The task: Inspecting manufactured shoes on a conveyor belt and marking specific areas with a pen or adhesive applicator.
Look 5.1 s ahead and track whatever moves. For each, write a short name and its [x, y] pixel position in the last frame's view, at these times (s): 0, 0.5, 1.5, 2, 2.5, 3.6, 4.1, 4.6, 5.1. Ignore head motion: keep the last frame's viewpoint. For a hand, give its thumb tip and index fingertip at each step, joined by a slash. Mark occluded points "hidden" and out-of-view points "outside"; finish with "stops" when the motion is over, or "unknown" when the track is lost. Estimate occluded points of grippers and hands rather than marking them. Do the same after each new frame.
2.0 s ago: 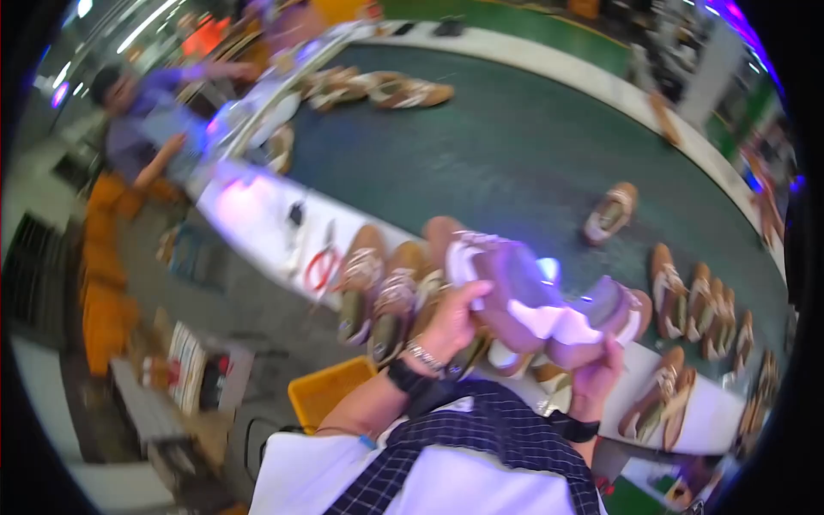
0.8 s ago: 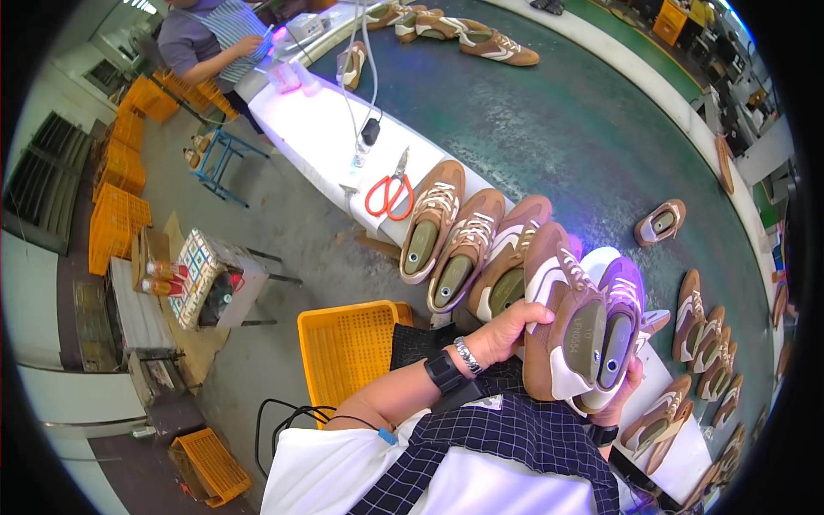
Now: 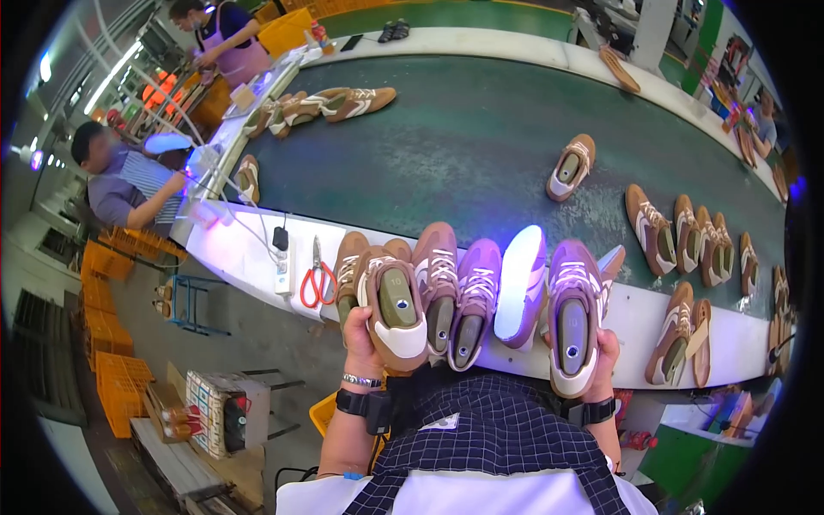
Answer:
brown sneaker with white stripes: [390, 306] [374, 290] [413, 269] stops
brown sneaker with white stripes: [573, 315] [584, 319] [576, 323] [557, 324] [564, 327] [597, 284] [638, 265] [625, 266] [624, 272]
brown sneaker with white stripes: [474, 301] [474, 301] [474, 303] [481, 309] [488, 293] [542, 264] [512, 224] stops
left hand: [368, 308]/[386, 283] [345, 311]/[345, 301] [473, 368]/[460, 353] [470, 356]/[477, 362] [486, 336]/[492, 336] [509, 282]/[535, 272] [500, 236]/[502, 213] [500, 238]/[500, 222] unknown
right hand: [604, 326]/[572, 310] [610, 329]/[581, 316] [597, 333]/[576, 325] [571, 333]/[555, 328] [577, 335]/[560, 326] [614, 294]/[593, 280] [645, 279]/[635, 259] [626, 275]/[619, 260] [623, 281]/[618, 266]

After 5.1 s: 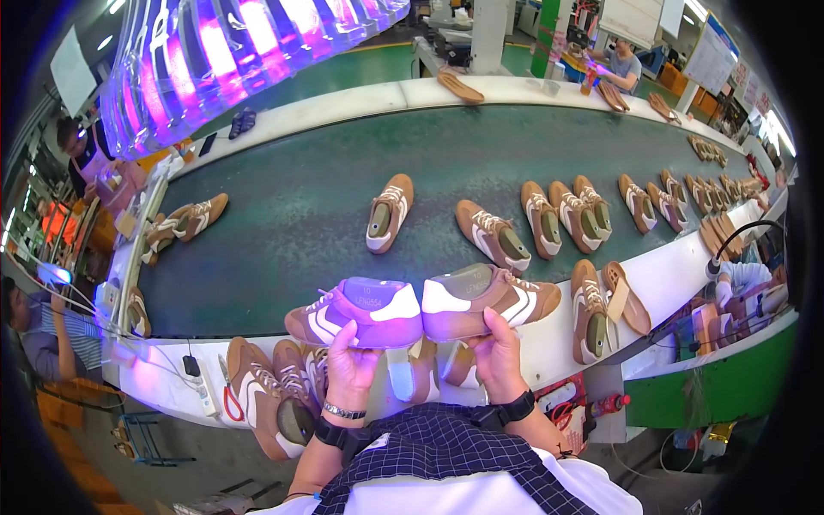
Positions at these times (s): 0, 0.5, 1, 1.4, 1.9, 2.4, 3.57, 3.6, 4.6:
brown sneaker with white stripes: [489, 303] [499, 299] [538, 317] [547, 326] stops
brown sneaker with white stripes: [350, 312] [350, 310] [363, 349] [375, 361] [369, 354] [348, 333] [370, 333] [373, 333] [392, 317]
brown sneaker with white stripes: [389, 212] [389, 212] [389, 212] [389, 212] [389, 210] hidden [505, 288] [499, 296] [469, 314]
right hand: [490, 313]/[482, 298] [495, 313]/[495, 293] [551, 328]/[543, 317] [565, 319]/[566, 314] [390, 203]/[397, 199] [362, 223]/[371, 216] [566, 325]/[523, 279] [562, 340]/[522, 291] [484, 338]/[458, 323]

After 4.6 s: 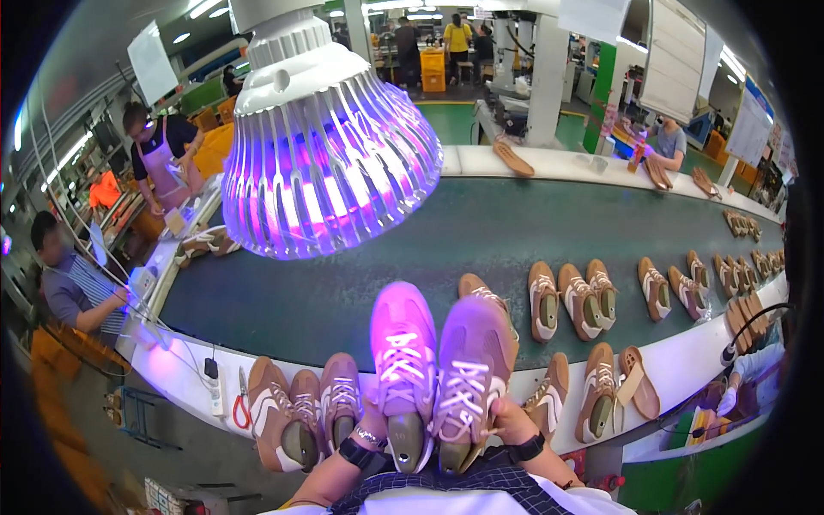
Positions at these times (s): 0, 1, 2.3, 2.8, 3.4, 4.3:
brown sneaker with white stripes: [404, 371] [371, 362] [368, 371] [355, 331] [335, 317] [310, 299]
brown sneaker with white stripes: [472, 380] [505, 368] [508, 375] [467, 399] [427, 316] [385, 226]
brown sneaker with white stripes: [479, 291] [479, 291] [479, 291] [479, 291] [460, 323] [427, 372]
left hand: [373, 393]/[414, 378] [352, 369]/[368, 359] [361, 375]/[370, 362] [332, 334]/[355, 330] [348, 364]/[354, 360] [380, 369]/[421, 378]
right hand: [482, 403]/[463, 386] [524, 373]/[514, 362] [518, 379]/[513, 365] [474, 384]/[451, 385] [429, 268]/[437, 267] [536, 382]/[558, 373]

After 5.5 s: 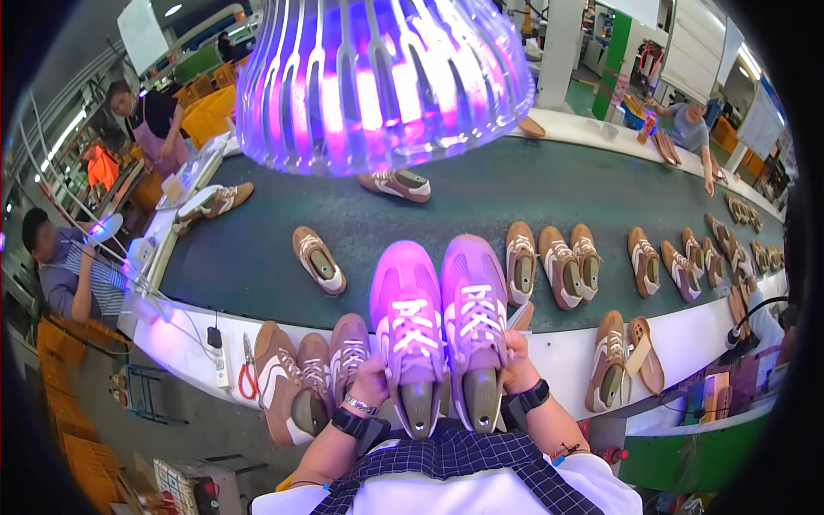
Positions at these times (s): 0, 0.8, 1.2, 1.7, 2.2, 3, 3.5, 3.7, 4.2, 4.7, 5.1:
brown sneaker with white stripes: [475, 328] [515, 314] [513, 316] [510, 320] [510, 321] [519, 323] [536, 347] [572, 370] [565, 389] [565, 383] [572, 378]
brown sneaker with white stripes: [408, 335] [390, 315] [393, 315] [391, 315] [392, 315] [400, 323] [405, 328] [391, 333] [394, 364] [410, 382] [410, 382]
brown sneaker with white stripes: [520, 319] [520, 319] [520, 319] [520, 319] [520, 319] [520, 319] [520, 319] [520, 319] [520, 319] [510, 355] [504, 333]
left hand: [389, 352]/[403, 334] [376, 317]/[388, 305] stops
right hand: [507, 336]/[476, 328] [531, 316]/[524, 305] unknown

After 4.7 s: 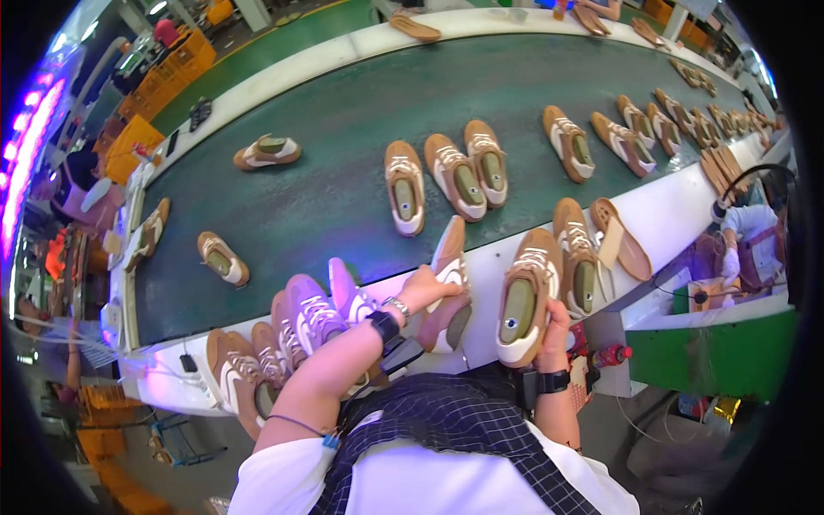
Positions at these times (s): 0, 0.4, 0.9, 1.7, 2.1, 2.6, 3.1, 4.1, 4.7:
brown sneaker with white stripes: [528, 296] [528, 294] [419, 258] [423, 254] [432, 253] [533, 280] [544, 288] stops
brown sneaker with white stripes: [445, 286] [406, 274] [284, 315] [289, 300] [294, 297] [282, 332] [281, 352] [323, 290] [320, 299]
brown sneaker with white stripes: [404, 187] [404, 187] [404, 187] [404, 187] [404, 187] [404, 187] [378, 189] [394, 278] [385, 294]
left hand: [458, 290]/[439, 282] [389, 273]/[399, 250] [263, 320]/[276, 291] [272, 308]/[286, 286] [276, 304]/[290, 284] [257, 332]/[280, 304] [252, 363]/[266, 329] [299, 274]/[351, 247] [296, 299]/[318, 270]
right hand: [550, 300]/[534, 289] [551, 299]/[532, 281] [448, 253]/[437, 231] [442, 252]/[433, 236] [449, 254]/[442, 237] [564, 254]/[559, 248] [370, 211]/[398, 192] [448, 306]/[438, 260] [427, 283]/[397, 278]

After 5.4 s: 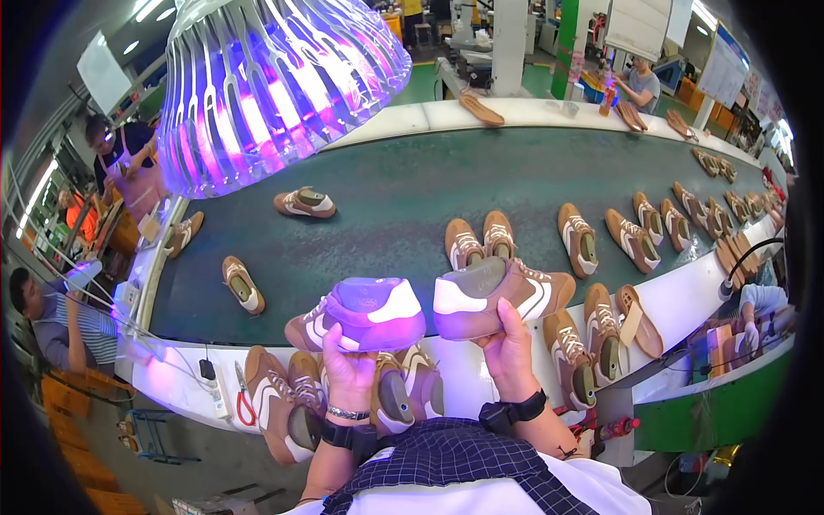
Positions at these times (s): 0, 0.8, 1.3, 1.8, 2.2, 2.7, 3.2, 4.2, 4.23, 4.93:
brown sneaker with white stripes: [391, 393] [391, 393] [391, 393] [391, 393] [391, 393] [391, 393] [391, 393] [383, 370] [385, 368] [375, 376]
brown sneaker with white stripes: [358, 315] [366, 316] [372, 329] [352, 356] [287, 387] [230, 419] [246, 378] stops
brown sneaker with white stripes: [502, 299] [506, 304] [510, 321] [533, 334] stops
brown sneaker with white stripes: [422, 381] [422, 381] [422, 381] [422, 381] [422, 381] [422, 381] [422, 381] [416, 361] [418, 361] [436, 375]
left hand: [336, 325]/[345, 307] [351, 323]/[356, 305] [352, 332]/[360, 310] [327, 358]/[348, 335] [267, 397]/[272, 375] [218, 427]/[223, 408] [235, 395]/[239, 384] [415, 402]/[364, 368] [415, 401]/[364, 368] [401, 403]/[374, 375]
right hand: [504, 303]/[491, 291] [507, 309]/[494, 299] [526, 327]/[511, 315] [539, 312]/[536, 312] [475, 307]/[470, 311] [449, 333]/[450, 333] [446, 351]/[450, 347] [396, 345]/[416, 339] [399, 344]/[416, 340] [445, 354]/[469, 332]

